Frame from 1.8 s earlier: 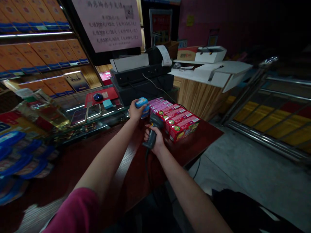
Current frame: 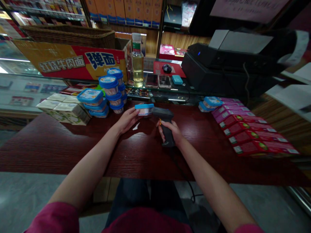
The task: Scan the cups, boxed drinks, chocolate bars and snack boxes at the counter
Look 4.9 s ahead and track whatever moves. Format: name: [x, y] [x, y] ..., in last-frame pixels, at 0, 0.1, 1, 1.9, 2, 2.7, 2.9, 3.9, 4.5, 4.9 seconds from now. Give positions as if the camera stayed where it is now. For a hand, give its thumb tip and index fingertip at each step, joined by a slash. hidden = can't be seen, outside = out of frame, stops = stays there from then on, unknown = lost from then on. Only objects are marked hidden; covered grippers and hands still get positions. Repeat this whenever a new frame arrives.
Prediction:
black handheld barcode scanner: [165, 124] [166, 124] [145, 130] [147, 129] [147, 129] [180, 124] [201, 123] [218, 123] [170, 118] [167, 116]
blue-lidded rectangular snack tub: [144, 109] [144, 109] [74, 91] [90, 121] stops
blue-lidded rectangular snack tub: [213, 102] [213, 102] [213, 102] [213, 102] [213, 102] [213, 102] [213, 102] [194, 110] [144, 112] [144, 109]
left hand: [141, 109]/[144, 108] [141, 110]/[144, 108] [86, 103]/[68, 92] [94, 129]/[81, 125] [98, 129]/[85, 126] [111, 133]/[87, 123] [150, 135]/[144, 120] [191, 115]/[191, 106] [141, 116]/[141, 105] [150, 116]/[139, 103]
right hand: [160, 121]/[158, 125] [161, 121]/[159, 125] [140, 126]/[138, 129] [142, 125]/[140, 128] [143, 125]/[141, 128] [177, 120]/[173, 122] [199, 118]/[194, 121] [222, 115]/[215, 118] [167, 112]/[165, 116] [165, 109]/[162, 113]

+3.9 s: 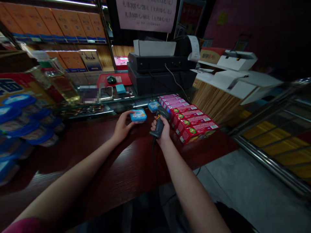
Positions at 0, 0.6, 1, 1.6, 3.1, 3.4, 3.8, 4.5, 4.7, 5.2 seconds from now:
black handheld barcode scanner: [160, 122] [108, 133] [105, 131] [96, 139] [97, 142] [119, 131] [153, 121] [155, 115] [154, 117] [121, 132]
blue-lidded rectangular snack tub: [138, 116] [81, 135] [83, 131] [74, 130] outside outside stops
blue-lidded rectangular snack tub: [154, 106] [154, 106] [154, 106] [154, 106] [154, 106] [154, 106] [154, 106] [149, 108] [141, 112] [71, 137]
left hand: [135, 122]/[134, 113] [75, 142]/[77, 128] [92, 137]/[74, 127] [59, 128]/[70, 129] outside outside [124, 135]/[118, 124] [152, 111]/[150, 104] [141, 118]/[139, 110] [69, 139]/[76, 134]
right hand: [160, 114]/[156, 117] [104, 127]/[101, 133] [101, 125]/[99, 131] [89, 136]/[91, 140] [90, 139]/[92, 142] [113, 128]/[113, 132] [149, 115]/[148, 119] [153, 110]/[152, 114] [152, 112]/[151, 115] [115, 129]/[115, 132]

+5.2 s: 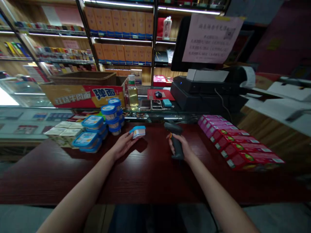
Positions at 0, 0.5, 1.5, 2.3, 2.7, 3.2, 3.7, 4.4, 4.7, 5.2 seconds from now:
black handheld barcode scanner: [175, 138] [155, 138] [153, 142] [154, 144] [155, 144] [154, 143] [194, 157] outside outside [177, 147]
blue-lidded rectangular snack tub: [138, 132] [133, 132] [133, 132] [88, 136] [75, 136] [77, 135] stops
long red snack box: [255, 161] [255, 161] [255, 161] [255, 161] [255, 161] [255, 161] [255, 161] [256, 160] [221, 157] [146, 128]
left hand: [135, 133]/[137, 131] [132, 130]/[134, 129] [127, 127]/[135, 128] [99, 142]/[77, 130] [88, 138]/[66, 132] [91, 138]/[66, 131] [160, 146]/[149, 130] [252, 171]/[259, 159] [210, 164]/[217, 148] [136, 135]/[139, 128]
right hand: [172, 134]/[168, 137] [152, 133]/[149, 137] [150, 138]/[147, 142] [151, 140]/[148, 144] [151, 141]/[149, 143] [152, 139]/[149, 143] [192, 152]/[187, 154] outside/[293, 222] [307, 230]/[284, 219] [173, 140]/[170, 144]

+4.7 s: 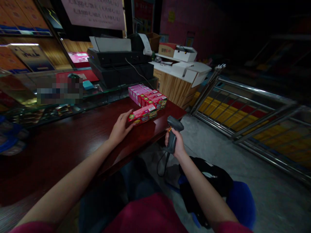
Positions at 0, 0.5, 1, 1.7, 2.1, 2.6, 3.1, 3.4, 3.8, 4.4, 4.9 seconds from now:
black handheld barcode scanner: [173, 133] [101, 125] [88, 125] [90, 125] [91, 125] [89, 124] [95, 123] [126, 122] [161, 125] [173, 127] [106, 127]
long red snack box: [142, 115] [64, 124] [56, 125] [52, 127] [48, 124] [43, 121] [43, 120] [40, 117] stops
long red snack box: [156, 102] [156, 102] [156, 102] [156, 102] [156, 102] [156, 102] [156, 102] [156, 102] [156, 102] [154, 111] [74, 123]
left hand: [134, 124]/[133, 110] [48, 137]/[47, 129] [38, 141]/[38, 129] [25, 140]/[26, 126] [54, 129]/[56, 116] [43, 126]/[46, 112] [45, 127]/[46, 112] [66, 124]/[61, 110] [145, 114]/[144, 101] [144, 116]/[147, 108] [54, 138]/[57, 127]
right hand: [171, 129]/[168, 130] [93, 121]/[93, 126] [80, 122]/[84, 127] [83, 121]/[86, 126] [83, 121]/[86, 126] [82, 121]/[84, 126] [87, 119]/[90, 123] [120, 118]/[121, 121] [160, 120]/[158, 122] [172, 122]/[169, 124] [99, 125]/[101, 128]

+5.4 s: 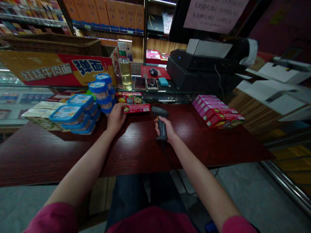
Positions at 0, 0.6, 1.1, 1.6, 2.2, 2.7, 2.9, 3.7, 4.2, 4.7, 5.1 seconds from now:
black handheld barcode scanner: [161, 122] [162, 123] [162, 123] [164, 122] [233, 144] [244, 147] [243, 149] [166, 128] stops
long red snack box: [136, 109] [134, 107] [131, 105] [128, 104] [128, 100] stops
long red snack box: [226, 120] [226, 120] [226, 120] [226, 120] [226, 120] [231, 119] [220, 126] [141, 112] [140, 114] [133, 110] [131, 109]
left hand: [124, 114]/[128, 106] [121, 110]/[125, 101] [133, 112]/[138, 101] [130, 112]/[134, 99] [190, 126]/[199, 114] [224, 126]/[231, 117] [208, 129]/[217, 122] [130, 119]/[133, 110] [129, 120]/[133, 111] [117, 115]/[121, 104] [128, 119]/[134, 107]
right hand: [158, 115]/[156, 121] [160, 117]/[157, 121] [160, 117]/[156, 121] [162, 116]/[158, 120] [235, 137]/[227, 138] [251, 141]/[243, 142] [250, 143]/[243, 144] [163, 121]/[160, 126] [165, 120]/[162, 126] stops

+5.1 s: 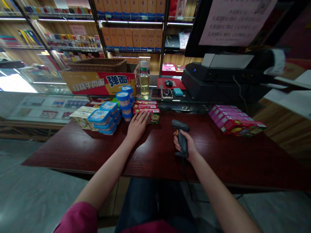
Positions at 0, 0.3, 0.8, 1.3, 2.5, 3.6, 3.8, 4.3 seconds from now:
black handheld barcode scanner: [181, 136] [182, 136] [227, 144] [264, 155] [190, 141] stops
long red snack box: [244, 127] [244, 127] [244, 127] [245, 127] [168, 124] [147, 122] [146, 122] [144, 119]
left hand: [144, 124]/[150, 114] [142, 124]/[148, 113] [157, 126]/[162, 116] [237, 131]/[241, 117] [157, 129]/[164, 122] [135, 125]/[139, 117] [140, 128]/[145, 117] [143, 127]/[149, 117]
right hand: [179, 130]/[175, 134] [179, 130]/[175, 134] [228, 137]/[220, 140] [272, 148]/[262, 149] [188, 134]/[184, 138] stops

